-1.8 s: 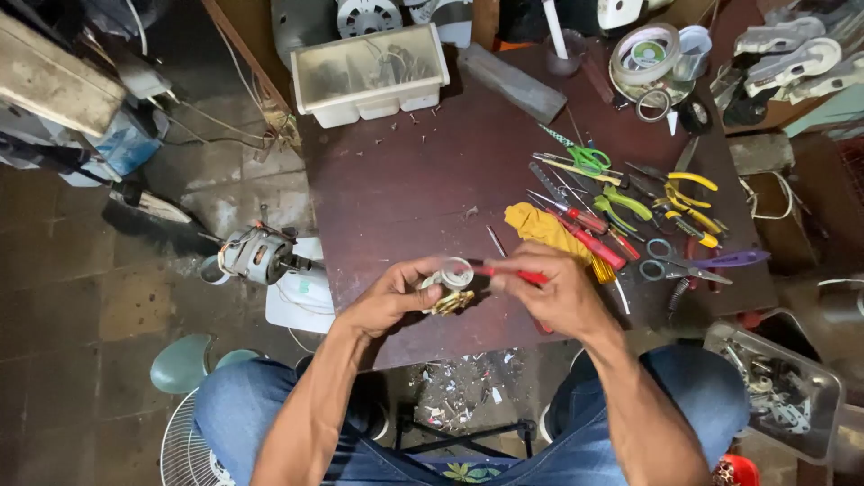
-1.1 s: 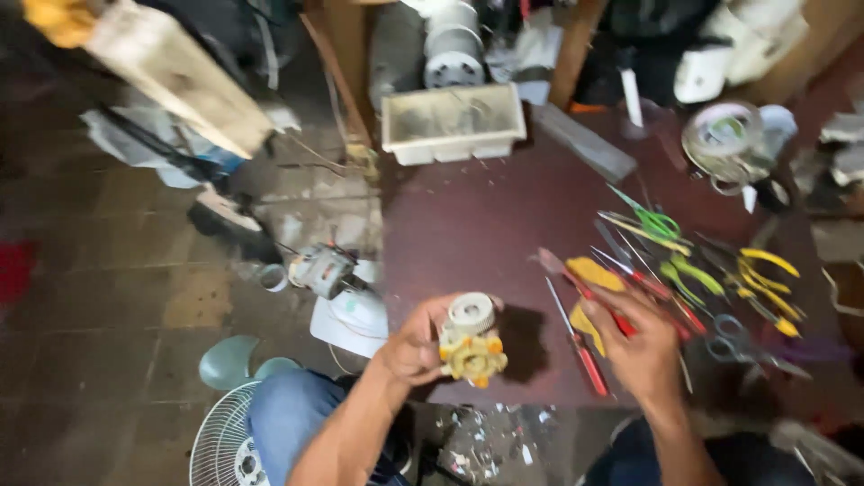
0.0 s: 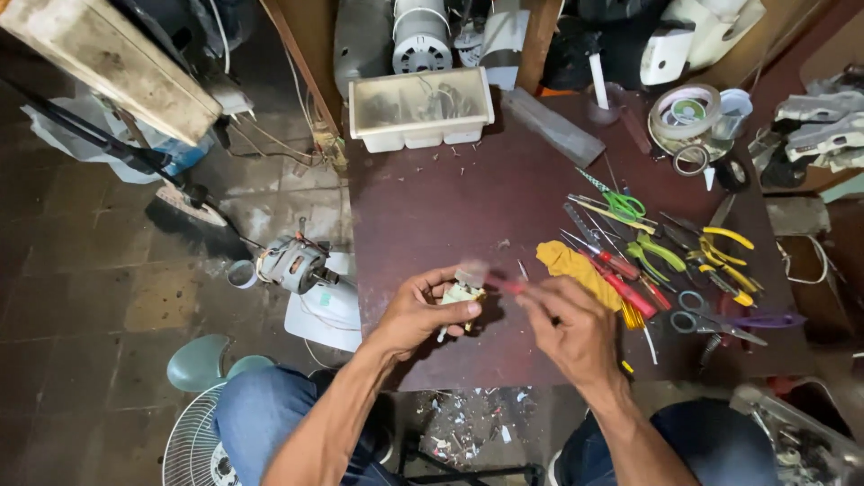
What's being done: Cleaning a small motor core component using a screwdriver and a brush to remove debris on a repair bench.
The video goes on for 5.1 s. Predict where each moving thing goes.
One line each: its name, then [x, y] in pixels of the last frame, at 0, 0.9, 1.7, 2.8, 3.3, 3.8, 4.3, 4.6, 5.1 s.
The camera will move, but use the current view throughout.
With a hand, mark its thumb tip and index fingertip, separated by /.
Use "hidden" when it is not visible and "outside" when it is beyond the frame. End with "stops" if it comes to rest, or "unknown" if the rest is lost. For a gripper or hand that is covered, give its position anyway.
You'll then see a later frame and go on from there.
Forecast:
small cream and yellow motor gearbox: [462, 297] [462, 301] [486, 297] [461, 287] [464, 293] [457, 286] [456, 283] [456, 286] [452, 273]
red toothbrush: [510, 286] [514, 295] [523, 335] [512, 295] [513, 296] [532, 282] [512, 271] [504, 280] [516, 272]
left hand: [480, 310]/[472, 270] [481, 309]/[471, 276] [482, 294]/[493, 282] [481, 314]/[453, 263] [468, 320]/[458, 265] [462, 314]/[452, 276] [466, 307]/[454, 278] [464, 316]/[458, 290] [461, 303]/[460, 287]
right hand: [529, 303]/[521, 294] [521, 310]/[517, 301] [498, 332]/[499, 290] [521, 306]/[521, 298] [519, 308]/[518, 304] [536, 290]/[529, 281] [523, 295]/[508, 276] [514, 298]/[508, 292] [525, 291]/[516, 275]

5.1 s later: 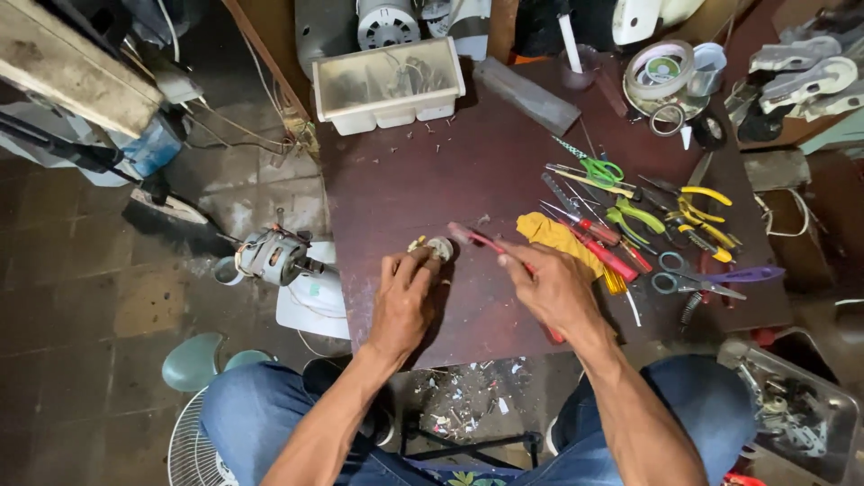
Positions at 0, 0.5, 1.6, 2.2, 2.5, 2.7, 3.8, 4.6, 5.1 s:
small cream and yellow motor gearbox: [431, 252] [432, 262] [432, 257] [446, 275] [448, 279] [448, 283] [458, 276] [431, 259] [442, 266]
red toothbrush: [494, 247] [493, 250] [492, 244] [517, 249] [515, 252] [514, 249] [531, 252] [468, 277] [479, 270]
left hand: [442, 282]/[440, 266] [438, 293]/[435, 286] [435, 279]/[428, 279] [446, 307]/[449, 305] [456, 314]/[459, 317] [460, 315]/[460, 321] [469, 300]/[434, 263] [448, 274]/[434, 256] [461, 281]/[424, 256]
right hand: [504, 265]/[494, 250] [503, 273]/[489, 257] [506, 267]/[497, 257] [486, 275]/[482, 268] [478, 286]/[482, 276] [475, 294]/[482, 279] [478, 279]/[488, 267] [450, 296]/[465, 325] [438, 304]/[457, 321]

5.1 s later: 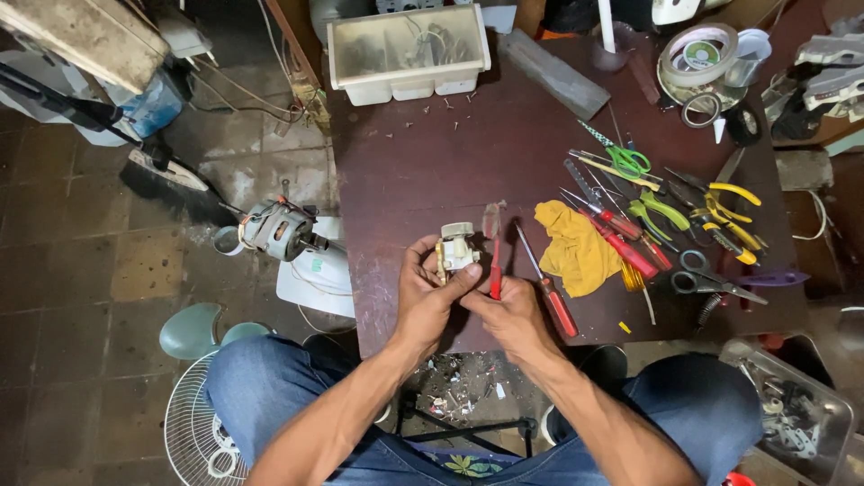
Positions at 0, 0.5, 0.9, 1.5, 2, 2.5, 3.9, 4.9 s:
small cream and yellow motor gearbox: [456, 251] [442, 245] [428, 245] [436, 246] [438, 251] [441, 247] [445, 241] [456, 251]
left hand: [477, 268]/[437, 239] [467, 253]/[429, 229] [461, 267]/[422, 236] [462, 259]/[428, 237] [460, 268]/[437, 243] [465, 258]/[441, 237] [471, 260]/[445, 231] [480, 261]/[447, 230]
right hand: [450, 290]/[469, 309] [478, 279]/[480, 286] [488, 261]/[482, 252] [493, 262]/[492, 258] [496, 258]/[487, 257] [496, 256]/[489, 250] [465, 278]/[465, 301] [457, 292]/[474, 303]

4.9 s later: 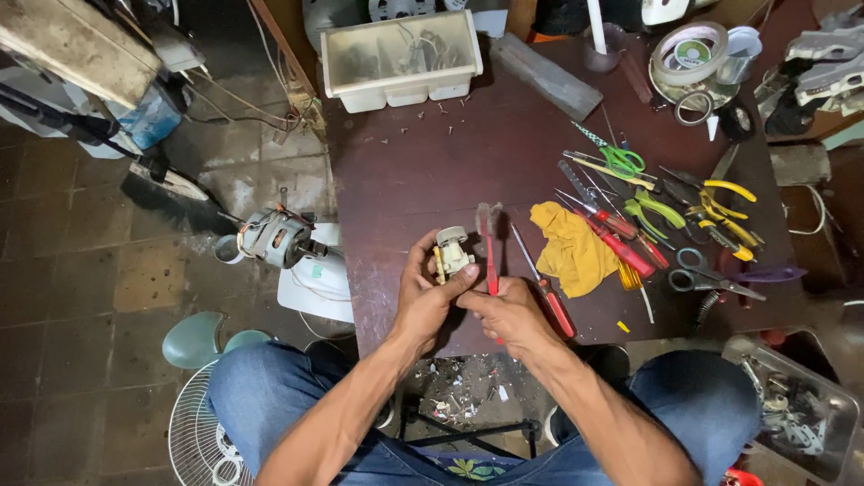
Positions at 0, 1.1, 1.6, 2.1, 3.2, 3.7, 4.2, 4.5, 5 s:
small cream and yellow motor gearbox: [452, 254] [399, 229] [428, 236] [430, 236] [441, 241] [438, 240] [446, 243] [452, 248] [456, 257]
red toothbrush: [490, 261] [499, 237] [485, 235] stops
short red-handled screwdriver: [603, 217] [603, 217] [603, 217] [532, 219] [511, 236] [502, 247] [508, 244] [491, 264] [511, 240]
left hand: [476, 264]/[443, 233] [427, 228]/[410, 223] [442, 241]/[435, 230] [451, 241]/[438, 227] [465, 263]/[441, 226] [459, 259]/[433, 224] [465, 260]/[447, 231] [472, 273]/[444, 229] [461, 285]/[457, 235]
right hand: [454, 294]/[471, 305] [481, 273]/[493, 261] [603, 225]/[616, 220] [528, 236]/[539, 203] [509, 247]/[511, 234] [504, 252]/[501, 252] [510, 248]/[509, 241] [494, 267]/[491, 262] [506, 254]/[514, 228]

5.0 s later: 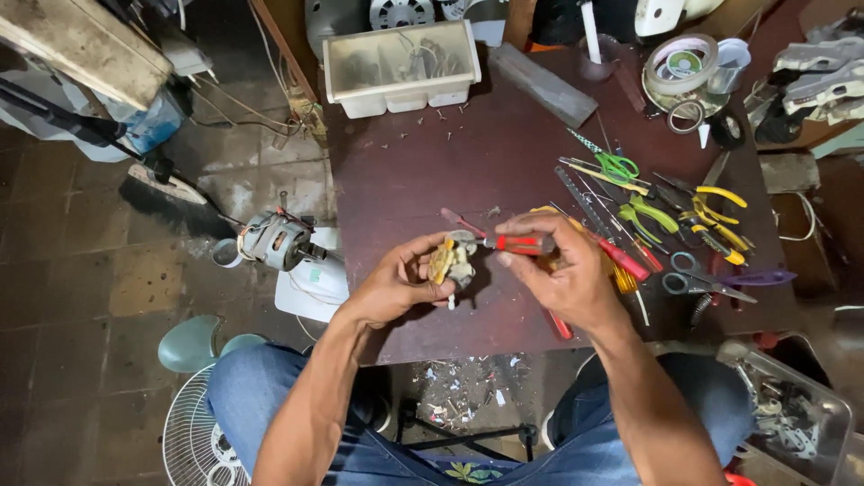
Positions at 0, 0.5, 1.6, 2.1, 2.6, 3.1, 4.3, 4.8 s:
small cream and yellow motor gearbox: [454, 261] [459, 264] [460, 265] [459, 262] [450, 265] [442, 258] [404, 227] [413, 236]
short red-handled screwdriver: [508, 243] [508, 254] [525, 254] [516, 270] [507, 261] [505, 254] [536, 241] [545, 223]
left hand: [459, 288]/[455, 239] [462, 292]/[460, 242] [453, 283]/[469, 244] [453, 282]/[465, 244] [462, 297]/[457, 235] [455, 291]/[447, 228] [402, 260]/[392, 204] [406, 248]/[416, 220]
right hand: [503, 257]/[511, 232] [501, 263]/[507, 245] [518, 264]/[527, 251] [499, 268]/[513, 260] [501, 265]/[503, 254] [492, 258]/[504, 247] [515, 237]/[531, 231] [546, 232]/[554, 219]

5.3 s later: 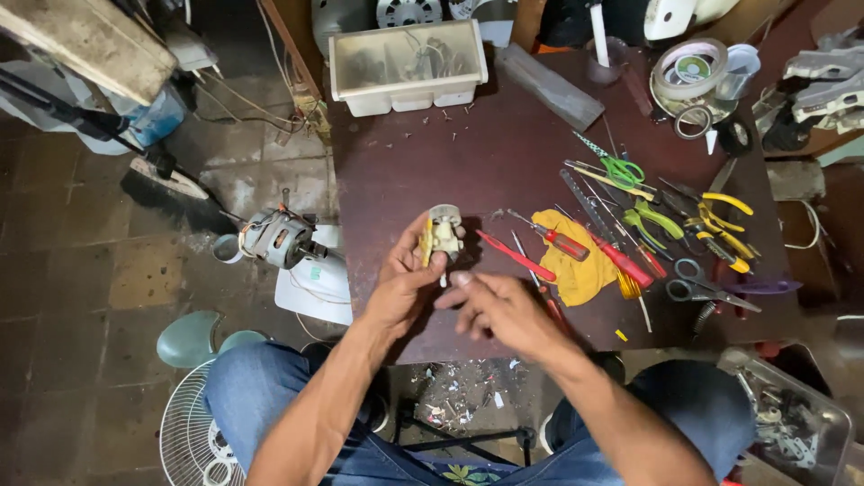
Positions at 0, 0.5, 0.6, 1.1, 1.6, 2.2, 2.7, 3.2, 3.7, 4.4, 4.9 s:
small cream and yellow motor gearbox: [443, 238] [454, 244] [455, 246] [458, 250] [457, 247] [457, 244] [460, 247] [435, 235] [449, 243] [457, 250] [461, 250]
short red-handled screwdriver: [552, 236] [552, 236] [552, 236] [552, 236] [552, 236] [552, 236] [552, 236] [545, 231] [525, 240] [501, 256] [501, 254]
left hand: [446, 256]/[434, 214] [457, 267]/[445, 217] [457, 271]/[448, 222] [449, 295]/[447, 220] [452, 265]/[446, 216] [451, 263]/[448, 219] [453, 264]/[446, 225] [405, 231]/[447, 229] [427, 240]/[448, 230] [452, 252]/[452, 230] [458, 259]/[454, 231]
right hand: [462, 275]/[448, 282] [452, 285]/[452, 297] [450, 289]/[452, 301] [452, 290]/[447, 301] [457, 286]/[458, 299] [455, 279]/[452, 294] [457, 288]/[473, 296] [559, 258]/[559, 244] [514, 246]/[523, 232] [502, 274]/[495, 283] [505, 274]/[502, 284]

